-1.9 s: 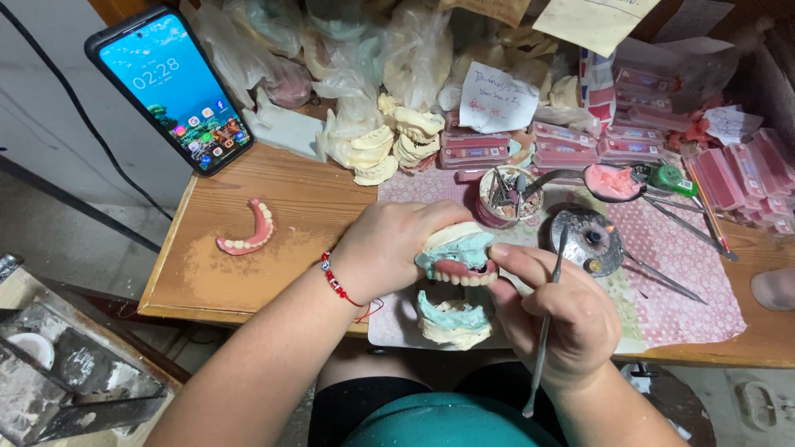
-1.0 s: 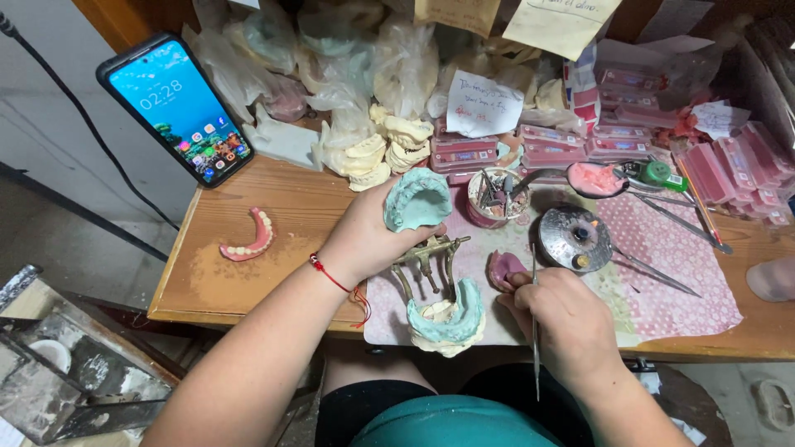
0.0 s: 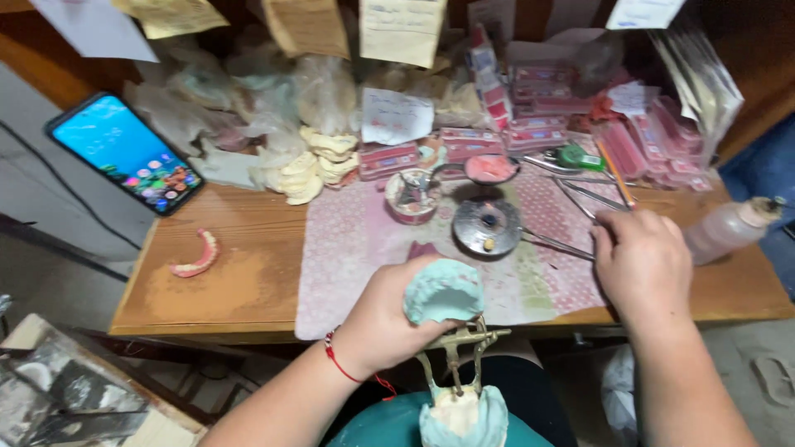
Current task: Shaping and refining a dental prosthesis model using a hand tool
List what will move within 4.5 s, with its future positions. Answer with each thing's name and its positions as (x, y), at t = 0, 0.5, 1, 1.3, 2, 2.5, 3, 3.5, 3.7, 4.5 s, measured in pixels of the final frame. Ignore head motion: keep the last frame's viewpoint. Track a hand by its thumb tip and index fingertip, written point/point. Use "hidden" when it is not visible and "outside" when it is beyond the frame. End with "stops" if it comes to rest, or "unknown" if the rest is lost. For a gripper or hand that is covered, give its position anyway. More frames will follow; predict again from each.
articulator with teal dental casts: (452, 333) (634, 368) (747, 421) (719, 393) (693, 417) (678, 419) (679, 426) (667, 426) (674, 431) (580, 416)
long metal wax carving tool: (586, 211) (610, 223) (610, 223) (610, 223) (610, 223) (610, 223) (610, 223) (610, 223) (610, 223) (600, 226)
white plastic bin bag: (620, 387) (620, 387) (620, 387) (620, 387) (636, 402) (626, 408) (644, 439) (636, 429) (634, 431) outside
left hand: (466, 320)/(466, 282) (629, 361)/(648, 339) (736, 398)/(755, 381) (715, 381)/(735, 356) (675, 388)/(711, 373) (661, 392)/(694, 376) (657, 401)/(695, 386) (644, 400)/(682, 385) (657, 406)/(692, 391) (573, 401)/(600, 366)
right hand: (599, 229)/(601, 219) (714, 361)/(696, 332) outside outside (706, 391)/(702, 406) outside outside outside outside (654, 276)/(649, 265)

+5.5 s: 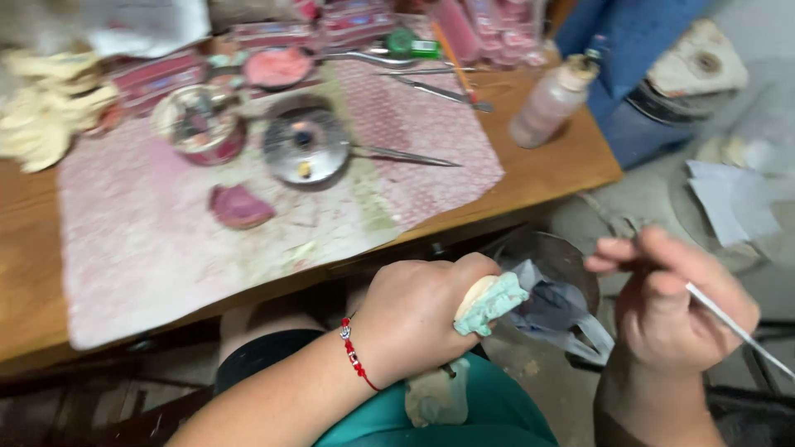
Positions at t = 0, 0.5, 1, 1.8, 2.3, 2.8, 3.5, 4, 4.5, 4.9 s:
articulator with teal dental casts: (479, 317) (577, 312) (579, 307) (520, 325) (497, 339) (494, 342) (502, 330) (529, 318) (576, 316) (611, 320)
long metal wax carving tool: (727, 320) (761, 387) (721, 373) (631, 408) (615, 444) (618, 446) (612, 425) (617, 413) (714, 379) (754, 383)
left hand: (484, 323)/(490, 285) (563, 325)/(578, 292) (567, 318)/(565, 286) (502, 337)/(501, 303) (480, 353)/(478, 320) (479, 354)/(476, 322) (487, 339)/(484, 312) (511, 328)/(507, 300) (561, 322)/(557, 300) (589, 339)/(587, 304)
right hand: (657, 283)/(655, 243) (679, 341)/(678, 330) (637, 338)/(675, 341) (554, 353)/(590, 372) (525, 372)/(563, 399) (520, 368)/(559, 399) (528, 346)/(564, 383) (539, 355)/(568, 372) (641, 312)/(663, 338) (676, 310)/(686, 323)

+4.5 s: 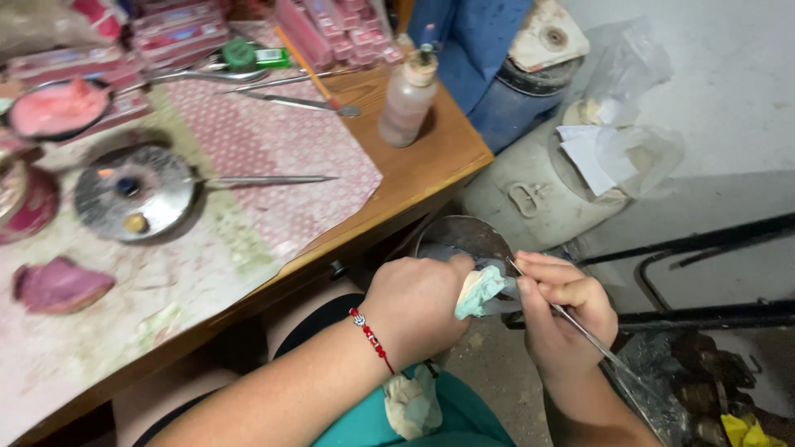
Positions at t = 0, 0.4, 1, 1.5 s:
articulator with teal dental casts: (475, 300) (506, 295) (505, 294) (498, 296)
long metal wax carving tool: (586, 333) (619, 324) (627, 331) (637, 318)
left hand: (461, 311)/(456, 289) (491, 318)/(483, 285) (489, 314)/(480, 283) (486, 318)/(476, 284)
right hand: (521, 286)/(542, 307) (550, 275)/(559, 285) (553, 297)/(573, 306) (553, 296)/(577, 305)

